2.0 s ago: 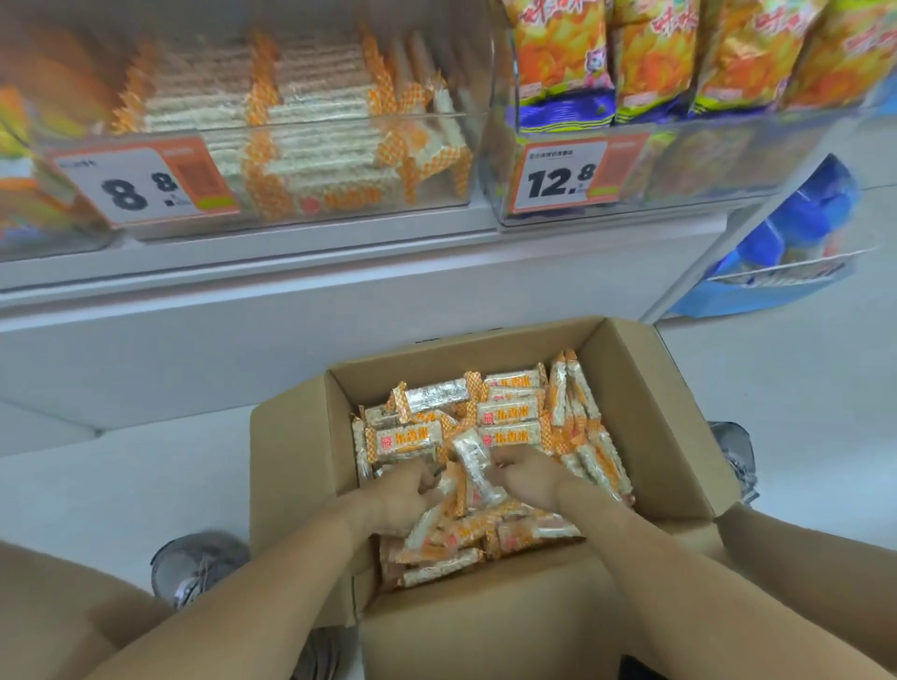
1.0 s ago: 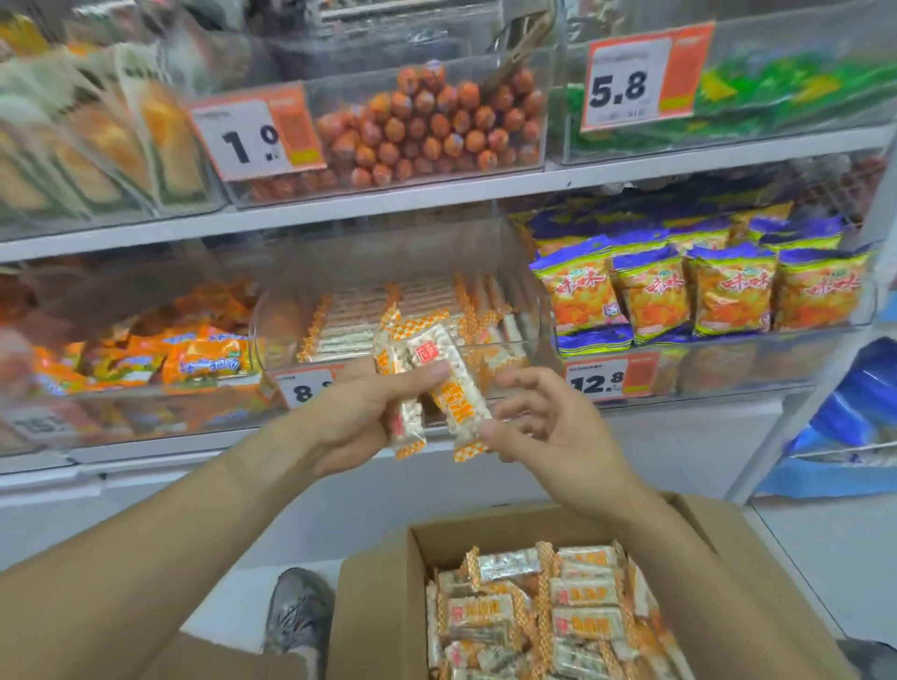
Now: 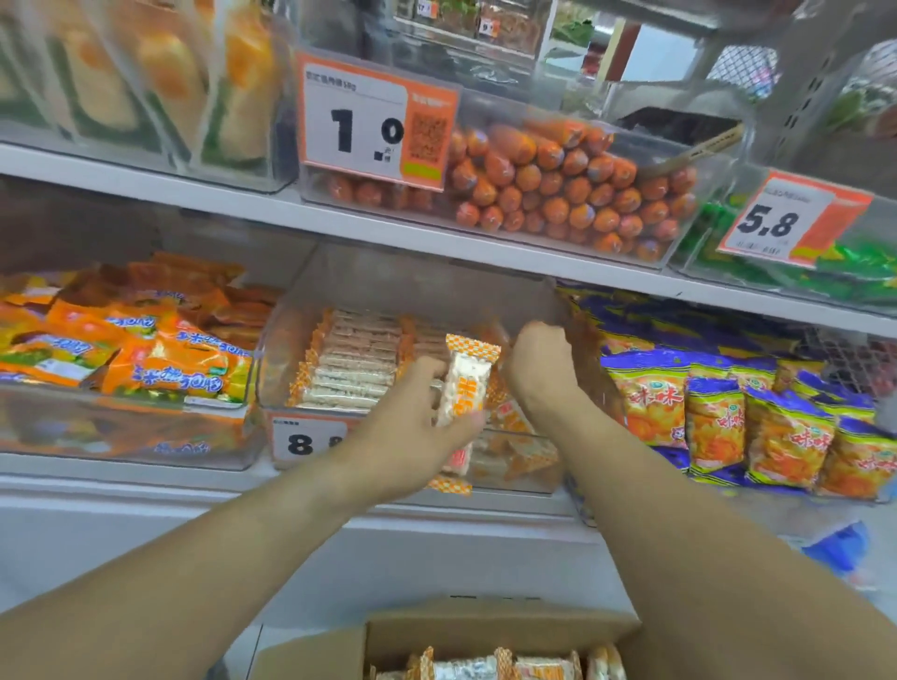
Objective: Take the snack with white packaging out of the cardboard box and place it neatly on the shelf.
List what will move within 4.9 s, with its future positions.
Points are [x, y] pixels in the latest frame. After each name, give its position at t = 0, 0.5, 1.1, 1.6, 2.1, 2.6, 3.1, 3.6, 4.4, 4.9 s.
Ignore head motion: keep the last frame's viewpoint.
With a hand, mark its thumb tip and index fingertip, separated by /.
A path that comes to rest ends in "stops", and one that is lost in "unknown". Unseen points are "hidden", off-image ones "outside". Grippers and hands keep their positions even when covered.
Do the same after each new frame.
white snack bar with orange ends: [500, 394] [507, 349] [501, 350] [500, 346] [499, 345] [511, 348] stops
white snack bar with orange ends: [461, 409] [447, 415] [456, 410] [457, 413] [459, 410] [482, 379] [509, 398] [507, 407] [520, 412] [532, 423]
left hand: [483, 410]/[466, 376] [459, 413]/[450, 376] [477, 409]/[461, 376] [479, 410]/[469, 378] [472, 413]/[449, 382] [474, 372]/[450, 327] [469, 399]/[473, 407] [467, 409]/[470, 422] [468, 427]/[472, 433] [497, 662]/[494, 665]
right hand: [503, 325]/[518, 349] [493, 328]/[517, 372] [502, 353]/[500, 352] [502, 354]/[500, 345] [504, 366]/[495, 342] [507, 355]/[511, 368] [512, 379]/[546, 384] [510, 420]/[532, 422] [515, 401]/[509, 394] outside

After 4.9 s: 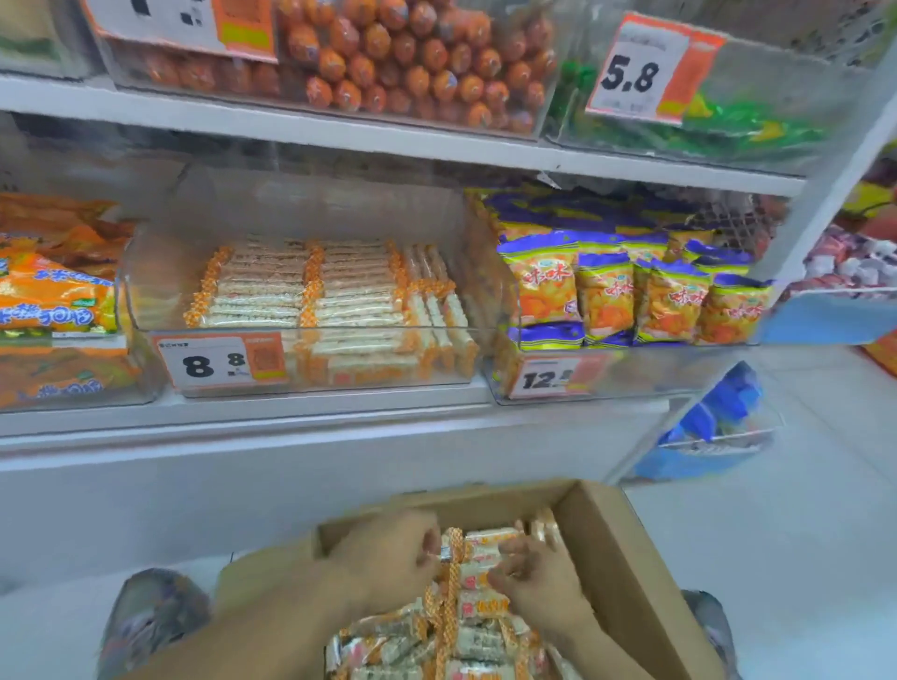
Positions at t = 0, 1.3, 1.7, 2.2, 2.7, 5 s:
bunch of white and orange snack bars: hidden [445, 672] [472, 585] [448, 486] [467, 422] [507, 453]
left hand: [437, 546]/[436, 549] [408, 645]/[407, 674] [452, 537]/[434, 551] [438, 414]/[430, 439] [455, 309]/[485, 363] unknown
right hand: [495, 574]/[500, 559] outside [562, 590]/[541, 545] [543, 506]/[534, 492] [545, 460]/[515, 467] [558, 457]/[551, 421]

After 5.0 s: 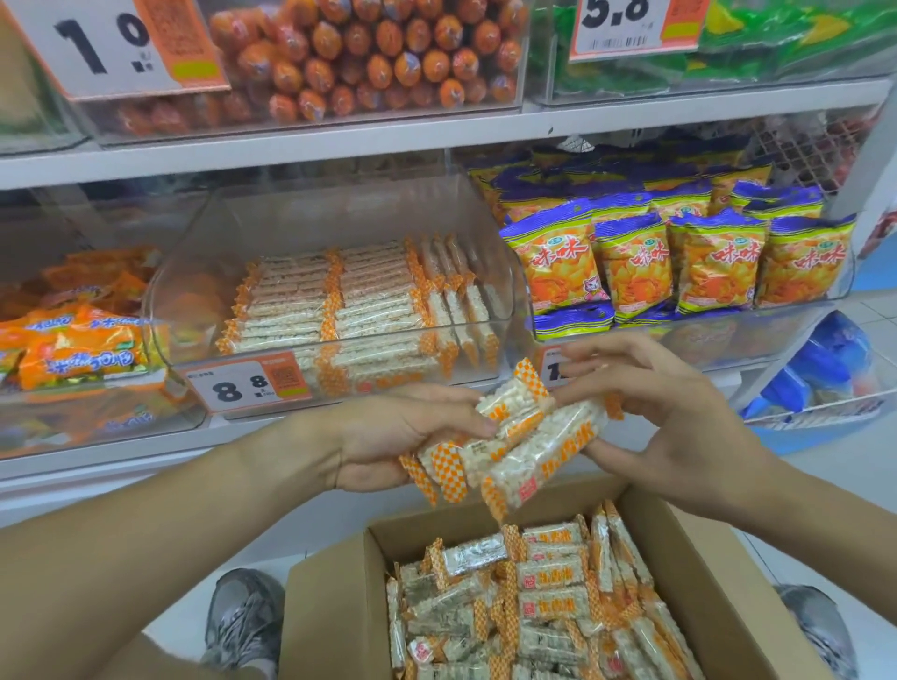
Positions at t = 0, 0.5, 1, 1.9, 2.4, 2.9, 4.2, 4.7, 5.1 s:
bunch of white and orange snack bars: [512, 442] [506, 410] [510, 437] [517, 420] [482, 482] [369, 395] [274, 247] stops
right hand: [571, 440]/[553, 403] [566, 425]/[557, 375] [546, 429]/[547, 373] [583, 456]/[573, 401] [515, 518]/[497, 434] [399, 424]/[410, 376] [287, 245]/[284, 223] [293, 245]/[291, 204] [343, 308]/[324, 301]

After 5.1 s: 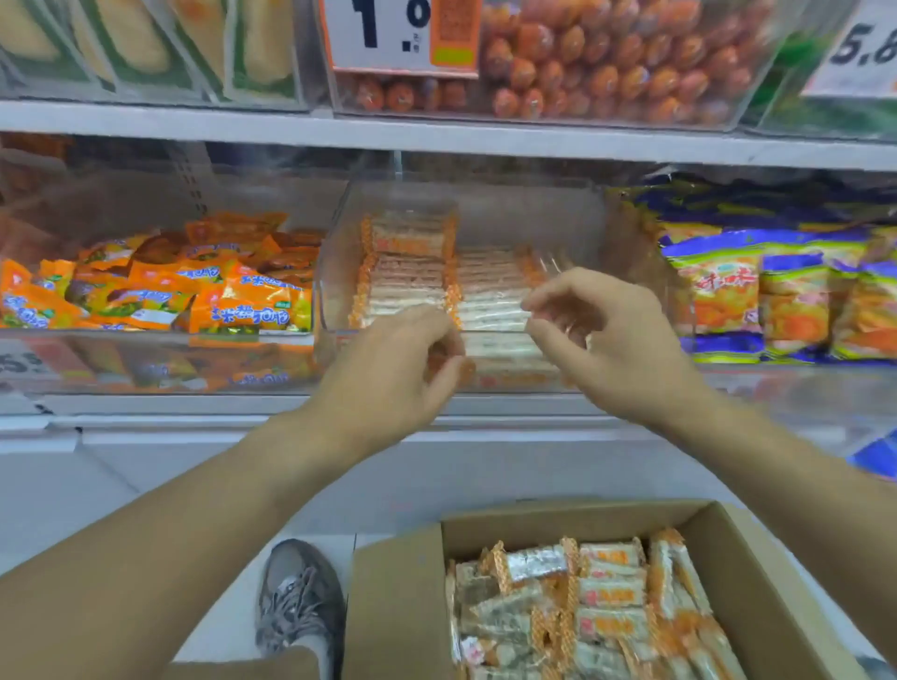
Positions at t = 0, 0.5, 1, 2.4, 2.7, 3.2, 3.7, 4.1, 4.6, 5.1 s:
bunch of white and orange snack bars: hidden hidden [596, 634] [607, 510] [603, 494] [552, 364] [413, 269] [414, 256] [411, 270] [411, 270]
left hand: [456, 356]/[452, 359] outside/[563, 661] [533, 643]/[518, 612] [620, 418]/[632, 521] [609, 530]/[602, 477] [541, 375]/[521, 304] [416, 359]/[408, 346] [414, 346]/[408, 343] stops
right hand: [538, 321]/[528, 311] outside [657, 658]/[632, 596] [663, 529]/[644, 476] [639, 524]/[627, 472] [580, 378]/[574, 341] [422, 271]/[430, 246] [419, 264]/[433, 245] [426, 277]/[428, 256] [423, 268]/[431, 254]

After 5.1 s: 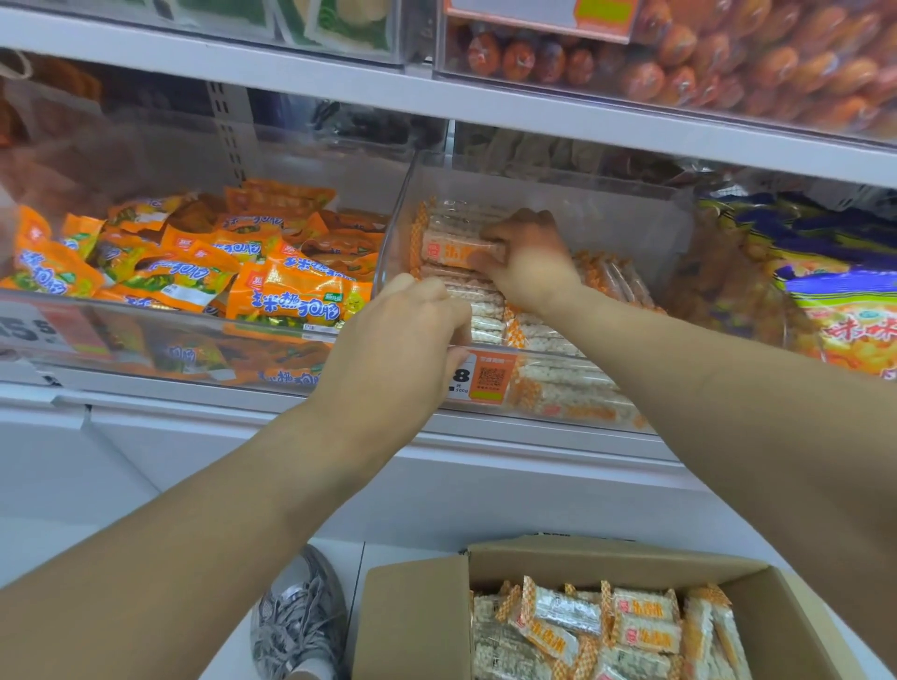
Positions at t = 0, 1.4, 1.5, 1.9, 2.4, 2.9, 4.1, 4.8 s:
bunch of white and orange snack bars: hidden [619, 624] [611, 620] [596, 649] [744, 572] [732, 545] [663, 404] [458, 270]
left hand: [467, 347]/[458, 342] [556, 623]/[572, 573] [556, 615]/[557, 574] [562, 663]/[542, 611] [673, 611]/[673, 568] [700, 572]/[685, 485] [652, 384]/[592, 307] [466, 356]/[450, 348]
right hand: [474, 249]/[483, 234] [699, 665]/[670, 592] [685, 658]/[649, 591] [630, 679]/[640, 664] [819, 621]/[767, 554] [777, 574]/[730, 518] [677, 448]/[687, 390] [471, 278]/[474, 244]

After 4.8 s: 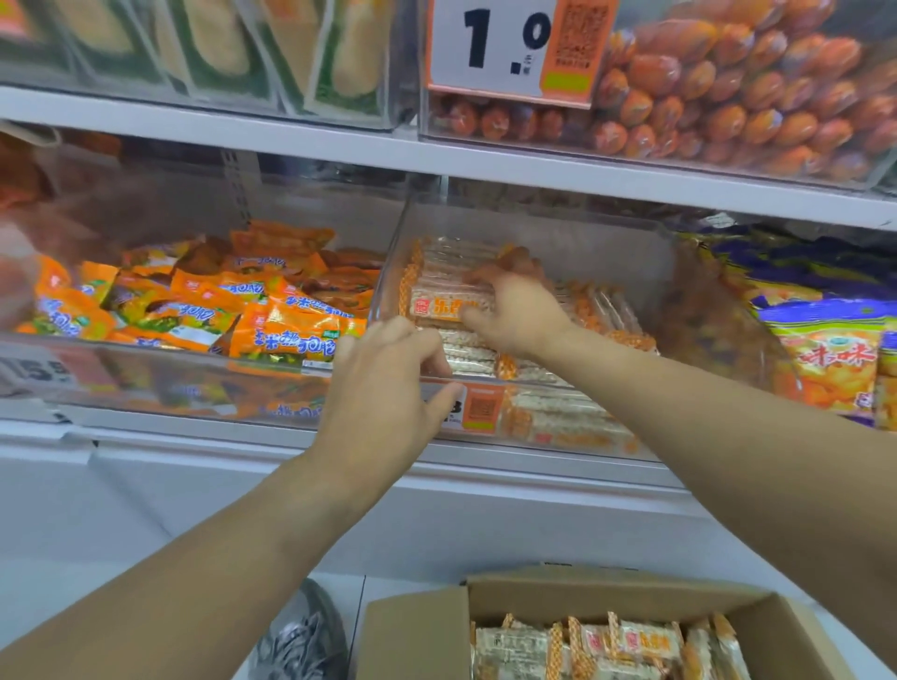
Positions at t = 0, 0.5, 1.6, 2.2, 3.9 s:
bunch of white and orange snack bars: hidden hidden hidden outside [714, 599]
left hand: [458, 388]/[441, 381] [461, 383]/[444, 380] outside/[567, 668] outside [719, 656]/[689, 568]
right hand: [463, 312]/[466, 280] [468, 308]/[469, 271] outside outside [788, 646]/[775, 578]

